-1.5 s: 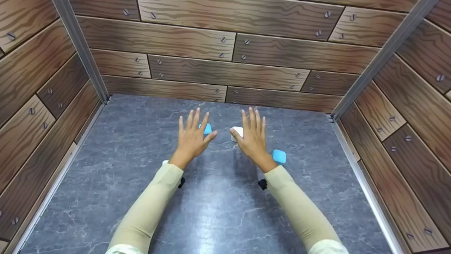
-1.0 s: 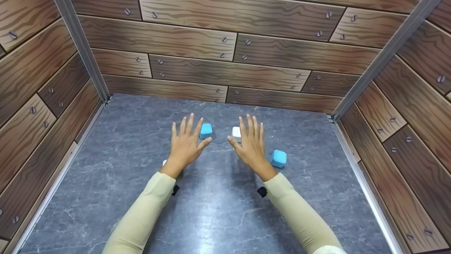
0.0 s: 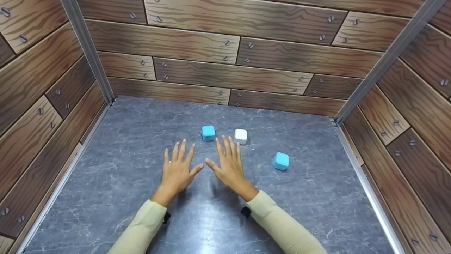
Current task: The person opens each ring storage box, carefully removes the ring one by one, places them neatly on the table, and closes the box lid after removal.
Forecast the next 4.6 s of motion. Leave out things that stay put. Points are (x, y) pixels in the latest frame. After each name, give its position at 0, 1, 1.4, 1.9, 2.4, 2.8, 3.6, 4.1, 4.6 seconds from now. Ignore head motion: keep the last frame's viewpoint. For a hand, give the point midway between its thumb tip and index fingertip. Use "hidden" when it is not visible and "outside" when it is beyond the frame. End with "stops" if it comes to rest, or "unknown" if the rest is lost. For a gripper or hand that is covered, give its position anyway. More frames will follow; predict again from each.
left hand: (206, 157) (184, 168) (178, 168) (176, 169) (178, 169) (178, 171) (179, 175) (181, 176) (183, 174)
right hand: (219, 151) (200, 165) (196, 168) (191, 170) (188, 169) (190, 170) (186, 175) stops

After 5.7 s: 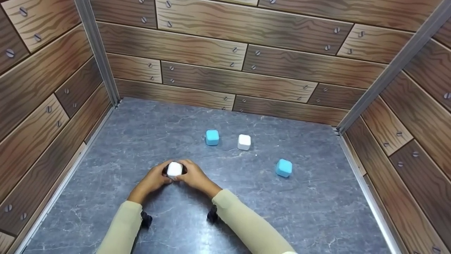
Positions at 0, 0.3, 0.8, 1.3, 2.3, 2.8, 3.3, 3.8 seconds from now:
right hand: (184, 171) (183, 170) (183, 169) (185, 165) (187, 160) (189, 163) (188, 169) (185, 172)

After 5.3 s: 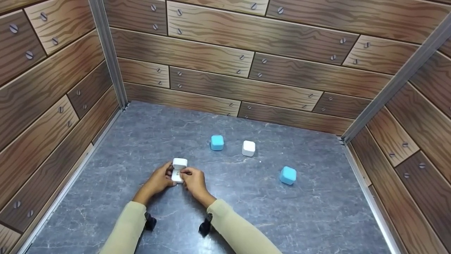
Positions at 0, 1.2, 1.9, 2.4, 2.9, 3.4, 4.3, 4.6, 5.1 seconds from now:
small silver ring: (178, 174) (179, 175) (180, 182) (175, 189) (172, 195) stops
right hand: (188, 176) (189, 175) (189, 181) (184, 189) (182, 194) (182, 194) (195, 168) (196, 163) (191, 160)

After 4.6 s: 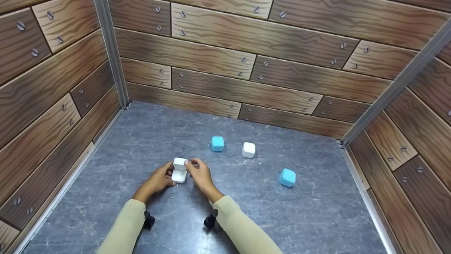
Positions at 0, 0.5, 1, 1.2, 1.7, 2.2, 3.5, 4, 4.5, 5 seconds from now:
left hand: (183, 175) (183, 175) (184, 174) (184, 175) (184, 175) (184, 175) (184, 176) (186, 174) (192, 162) (207, 152)
right hand: (196, 163) (191, 161) (190, 161) (190, 162) (189, 164) (188, 167) (187, 175) (188, 175) (199, 165) (218, 152)

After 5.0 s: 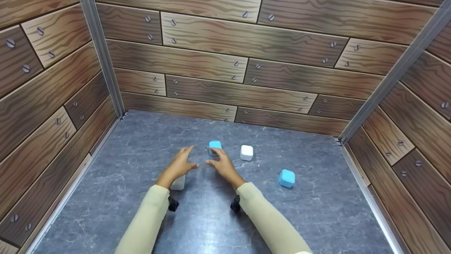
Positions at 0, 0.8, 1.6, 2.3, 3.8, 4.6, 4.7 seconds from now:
blue ring box: (215, 147) (215, 147) (215, 147) (216, 151) (218, 162) (218, 168) (217, 169)
left hand: (204, 157) (217, 149) (219, 150) (220, 154) (221, 164) (220, 169) (221, 170)
right hand: (216, 157) (228, 150) (224, 151) (227, 153) (227, 163) (228, 169) (228, 169)

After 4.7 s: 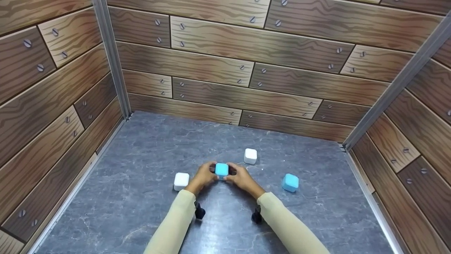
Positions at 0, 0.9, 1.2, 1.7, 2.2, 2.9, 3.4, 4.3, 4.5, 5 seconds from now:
blue ring box: (221, 171) (219, 178) stops
left hand: (224, 173) (222, 180) (221, 182) stops
right hand: (232, 172) (229, 180) (228, 181) (227, 184) (226, 185) (227, 182) (227, 180) (229, 174) stops

